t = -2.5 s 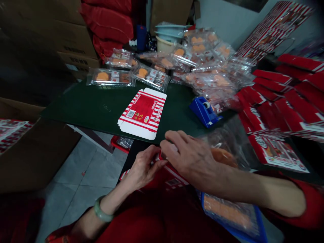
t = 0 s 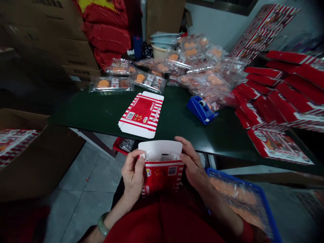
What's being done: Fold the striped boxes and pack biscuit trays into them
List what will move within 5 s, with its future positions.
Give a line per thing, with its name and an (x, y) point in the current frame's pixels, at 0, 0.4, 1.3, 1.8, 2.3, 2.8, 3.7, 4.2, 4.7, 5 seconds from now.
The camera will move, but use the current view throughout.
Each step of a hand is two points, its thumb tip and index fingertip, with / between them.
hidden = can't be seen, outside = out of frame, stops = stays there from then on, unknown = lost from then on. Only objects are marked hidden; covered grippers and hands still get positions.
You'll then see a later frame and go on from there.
red striped box: (161, 172) (162, 170) (164, 169) (162, 165) (163, 166) (163, 171) (160, 170) (161, 170) (165, 172) (166, 169)
left hand: (141, 157)/(141, 154) (148, 152)/(145, 148) (150, 151)/(151, 148) (151, 148)/(145, 148) (150, 151)/(150, 152) (146, 155)/(152, 154) (140, 163)/(145, 159) (152, 159)/(157, 159) (154, 170)/(160, 162) (154, 161)/(158, 159)
right hand: (178, 155)/(176, 143) (179, 152)/(173, 152) (166, 146)/(165, 149) (178, 147)/(170, 146) (176, 155)/(172, 151) (176, 156)/(170, 158) (175, 163)/(167, 153) (178, 160)/(171, 158) (176, 164)/(169, 159) (183, 161)/(176, 154)

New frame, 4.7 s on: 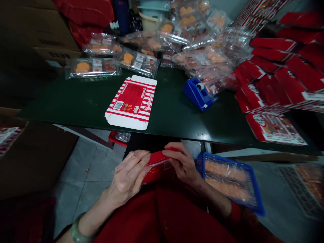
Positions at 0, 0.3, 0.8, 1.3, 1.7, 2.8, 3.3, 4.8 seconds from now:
red striped box: (158, 167) (161, 164) (156, 161) (158, 161) (156, 160) (169, 157) (177, 149) (209, 196)
left hand: (146, 166)/(152, 158) (147, 156)/(150, 154) (144, 158)/(147, 155) (145, 157)/(148, 155) (142, 154)/(142, 150) (170, 162)/(176, 161) (167, 159)/(179, 151) (212, 220)/(213, 213)
right hand: (171, 158)/(163, 154) (178, 154)/(171, 148) (209, 93)/(213, 93) (216, 97)/(215, 98) (206, 108)/(206, 112) (184, 149)/(187, 161) (173, 152)/(184, 162) (214, 184)/(206, 194)

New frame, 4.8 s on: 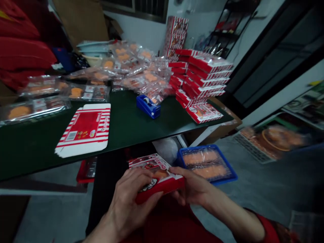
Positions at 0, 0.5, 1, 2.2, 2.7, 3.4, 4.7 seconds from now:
red striped box: (157, 175) (213, 120) (201, 110) stops
red striped box: (85, 128) (85, 128) (85, 128) (78, 158) (112, 168) (121, 168) (122, 169)
left hand: (160, 191)/(157, 185) (117, 152)/(116, 148) unknown
right hand: (167, 167)/(163, 178) (217, 127)/(219, 131) (199, 110)/(200, 112) (62, 136)/(75, 129) (112, 166)/(128, 132) (127, 157)/(128, 152) (131, 163)/(128, 155)

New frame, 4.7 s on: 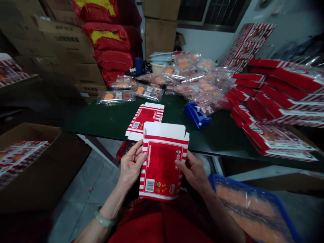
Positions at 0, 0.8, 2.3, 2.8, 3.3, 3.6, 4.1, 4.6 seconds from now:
red striped box: (163, 163) (156, 169) (152, 171) (151, 171) (148, 172) (151, 172) stops
left hand: (146, 154)/(142, 141) (140, 146)/(143, 150) (148, 150)/(151, 153) (142, 160)/(148, 149) (141, 155)/(143, 152) (142, 156)/(143, 152) (144, 155)/(145, 151) (146, 157)/(146, 153)
right hand: (175, 162)/(172, 153) (176, 157)/(173, 151) (167, 151)/(160, 152) (166, 159)/(158, 148) (165, 154)/(161, 147) (209, 114)/(207, 115) (205, 113)/(206, 114) (208, 116)/(206, 118)

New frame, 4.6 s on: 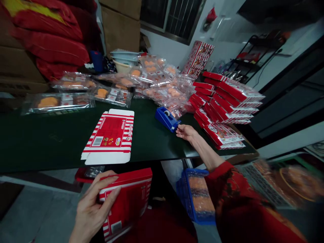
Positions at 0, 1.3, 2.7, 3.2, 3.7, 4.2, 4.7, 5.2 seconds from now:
red striped box: (127, 201) (148, 189) (89, 207) (84, 200) (81, 196) (127, 195) (132, 206) (123, 219)
wrapped biscuit tray: (112, 95) (112, 95) (112, 95) (107, 97) (131, 59) (162, 132) (171, 151) (169, 151)
left hand: (115, 188)/(115, 181) (141, 197)/(148, 189) (57, 225)/(65, 211) unknown
right hand: (178, 123)/(177, 124) (150, 182)/(158, 195) (88, 204)/(98, 197) (102, 105)/(106, 97) (128, 79)/(124, 74) (165, 151)/(166, 145) (173, 167)/(176, 159) (170, 167)/(172, 161)

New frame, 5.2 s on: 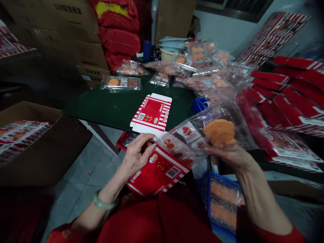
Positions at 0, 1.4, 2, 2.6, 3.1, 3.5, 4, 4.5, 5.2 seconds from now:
red striped box: (157, 170) (155, 169) (149, 171) (154, 169) (153, 170) (153, 167) (160, 166) (162, 167) (163, 162)
wrapped biscuit tray: (205, 135) (161, 144) (157, 144) (156, 156) (153, 154) (153, 149) (162, 151) (163, 152) (164, 145)
left hand: (155, 145)/(157, 137) (158, 152)/(148, 135) (155, 151)/(142, 143) (157, 163)/(145, 147) (153, 163)/(141, 150) (148, 157)/(137, 144) (153, 157)/(137, 147) (142, 151)/(144, 148) (147, 145)/(144, 139)
right hand: (204, 149)/(205, 146) (178, 151)/(170, 151) (157, 160)/(151, 149) (154, 167)/(154, 159) (153, 163)/(147, 153) (158, 159)/(152, 145) (174, 158)/(176, 150) (179, 161)/(184, 142) (183, 153)/(187, 145)

